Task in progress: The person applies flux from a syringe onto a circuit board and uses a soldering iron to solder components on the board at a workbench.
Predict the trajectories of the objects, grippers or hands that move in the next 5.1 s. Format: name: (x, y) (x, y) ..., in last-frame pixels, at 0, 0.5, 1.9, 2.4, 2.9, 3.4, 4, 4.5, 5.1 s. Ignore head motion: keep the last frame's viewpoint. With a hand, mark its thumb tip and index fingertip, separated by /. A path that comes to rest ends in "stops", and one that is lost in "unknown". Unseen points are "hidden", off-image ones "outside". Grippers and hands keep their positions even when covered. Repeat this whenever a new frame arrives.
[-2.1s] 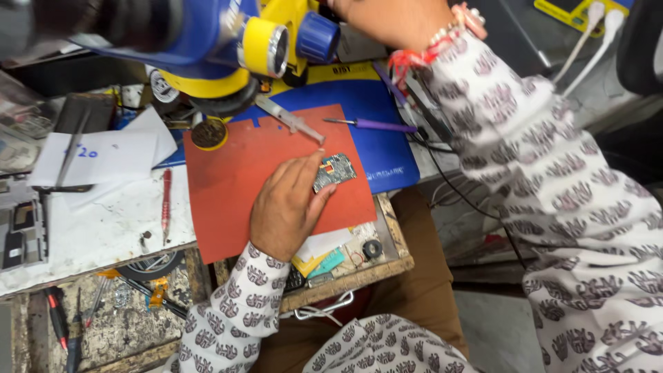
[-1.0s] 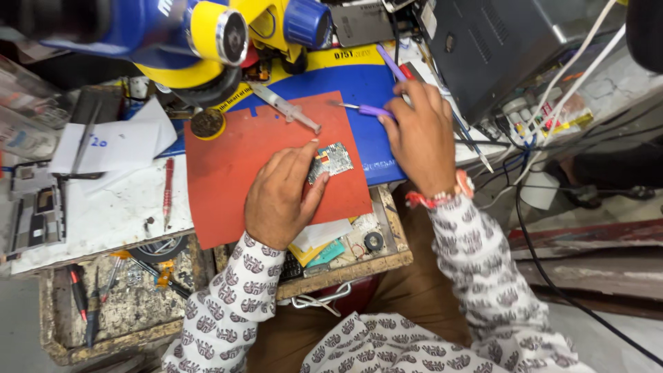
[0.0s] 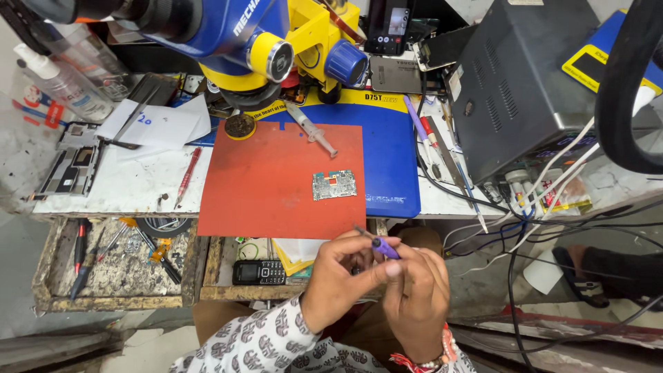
purple soldering iron: (385, 249) (375, 237) (402, 180) (410, 186) (411, 178) (422, 177) (431, 175) (419, 181) (414, 184)
small green circuit board: (334, 184) (334, 184) (328, 179) (330, 183) (337, 180) (337, 180) (355, 166) (343, 191) (343, 192)
clear flux syringe: (310, 128) (310, 128) (310, 128) (310, 128) (305, 125) (334, 125) stops
left hand: (395, 266)/(396, 240) (383, 238)/(372, 246) (338, 197)/(327, 162) (336, 204)/(333, 167) (333, 229)/(329, 154) (308, 215)/(325, 187) (362, 189)/(352, 155) (351, 207)/(344, 174) (346, 207)/(345, 175)
right hand: (392, 259)/(407, 261) (365, 297)/(398, 243) (414, 187)/(411, 178) (424, 192)/(420, 180) (419, 188)/(418, 177) (426, 184)/(421, 169) (430, 183)/(427, 170) (430, 190)/(424, 182) (423, 190)/(422, 185)

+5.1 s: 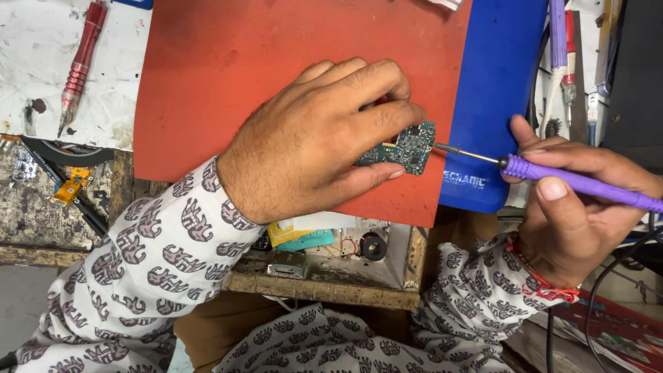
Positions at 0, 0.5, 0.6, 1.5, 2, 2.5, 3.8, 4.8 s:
purple soldering iron: (547, 174) (546, 175) (547, 173) (548, 176) (569, 167) (572, 176) (552, 185) (550, 186)
small green circuit board: (398, 148) (398, 148) (398, 148) (399, 149) (406, 138) (404, 139) (398, 147) (399, 149)
left hand: (396, 181)/(415, 123) (395, 180)/(414, 123) (395, 181)/(414, 125) (395, 181)/(415, 126) (404, 169)/(430, 108) (402, 171)/(435, 107) (392, 178)/(424, 121) (394, 176)/(426, 121)
right hand: (549, 178)/(543, 163) (546, 174)/(542, 162) (546, 172)/(542, 162) (547, 176)/(541, 163) (570, 172)/(550, 155) (560, 178)/(563, 166) (539, 176)/(554, 172) (536, 176)/(553, 174)

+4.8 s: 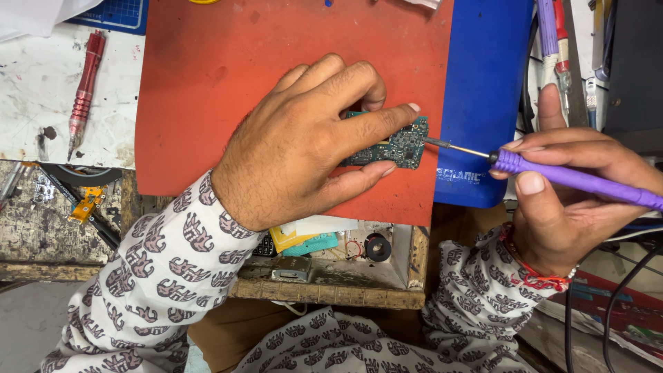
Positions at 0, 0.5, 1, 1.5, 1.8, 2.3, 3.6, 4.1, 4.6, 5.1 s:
purple soldering iron: (543, 172) (543, 173) (545, 171) (546, 171) (544, 173) (558, 172) (557, 169) (556, 172) (558, 182) (543, 172)
left hand: (385, 172)/(411, 116) (385, 174)/(411, 117) (385, 172)/(411, 118) (384, 172)/(411, 118) (384, 174)/(410, 118) (388, 171)/(417, 116) (387, 169)/(417, 114) (388, 172)/(419, 114) (390, 172)/(420, 116) (379, 185)/(404, 123)
right hand: (528, 164)/(546, 161) (530, 164)/(545, 161) (532, 162)/(547, 162) (532, 164)/(548, 161) (529, 165)/(544, 160) (535, 166)/(540, 157) (536, 162)/(542, 156) (537, 165)/(539, 156) (540, 172)/(541, 167) (525, 175)/(533, 172)

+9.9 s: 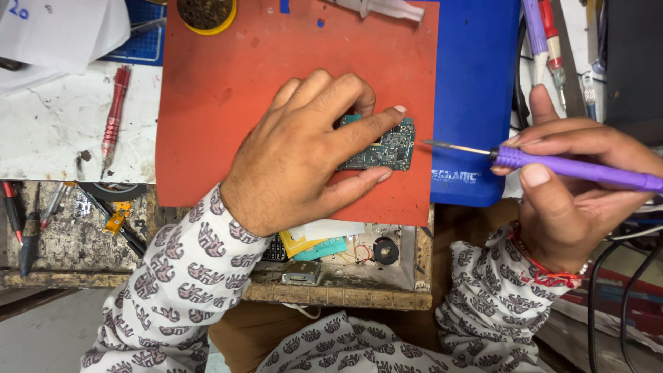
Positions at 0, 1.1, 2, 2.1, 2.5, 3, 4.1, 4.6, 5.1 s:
purple soldering iron: (545, 164) (592, 144) (618, 151) (609, 161) (566, 171) (542, 186) (538, 186) (551, 167) (541, 182)
clear flux syringe: (365, 4) outside (291, 70) (288, 71) (296, 106) (298, 122) (305, 123) (300, 120) (296, 116)
left hand: (378, 179)/(400, 114) (339, 27)/outside (307, 74)/outside (306, 79)/outside (311, 115)/(204, 17) (310, 133)/(227, 54) (316, 137)/(243, 60) (311, 131)/(233, 55) (310, 127)/(228, 51)
right hand: (532, 158)/(540, 150) (568, 132)/(571, 124) (611, 144)/(616, 128) (601, 149)/(604, 134) (559, 162)/(563, 142) (517, 171)/(522, 163) (509, 169)/(514, 161) (531, 157)/(535, 140) (514, 169)/(525, 159)

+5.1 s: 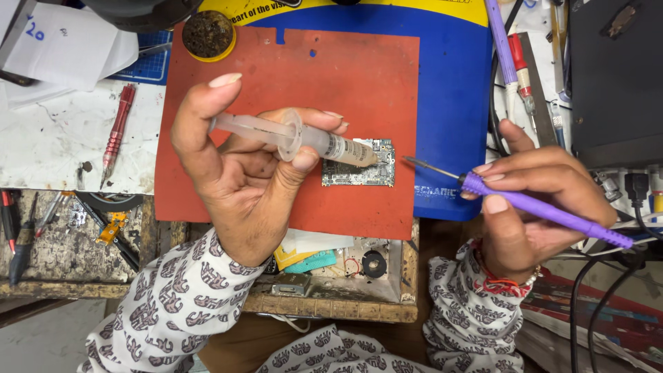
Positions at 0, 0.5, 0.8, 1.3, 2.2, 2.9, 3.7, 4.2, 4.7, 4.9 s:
clear flux syringe: (297, 137) (306, 139) (309, 142) (312, 141) (312, 141) (309, 134) (310, 133) (307, 131) stops
left hand: (309, 146)/(242, 81) (315, 151)/(257, 90) (318, 156)/(267, 99) (322, 158)/(269, 100) (321, 156)/(273, 102) (316, 147)/(267, 89) (318, 146)/(267, 83) (317, 143)/(258, 85) (315, 138)/(250, 74) (317, 138)/(253, 74)
right hand: (492, 186)/(502, 178) (485, 189)/(490, 182) stops

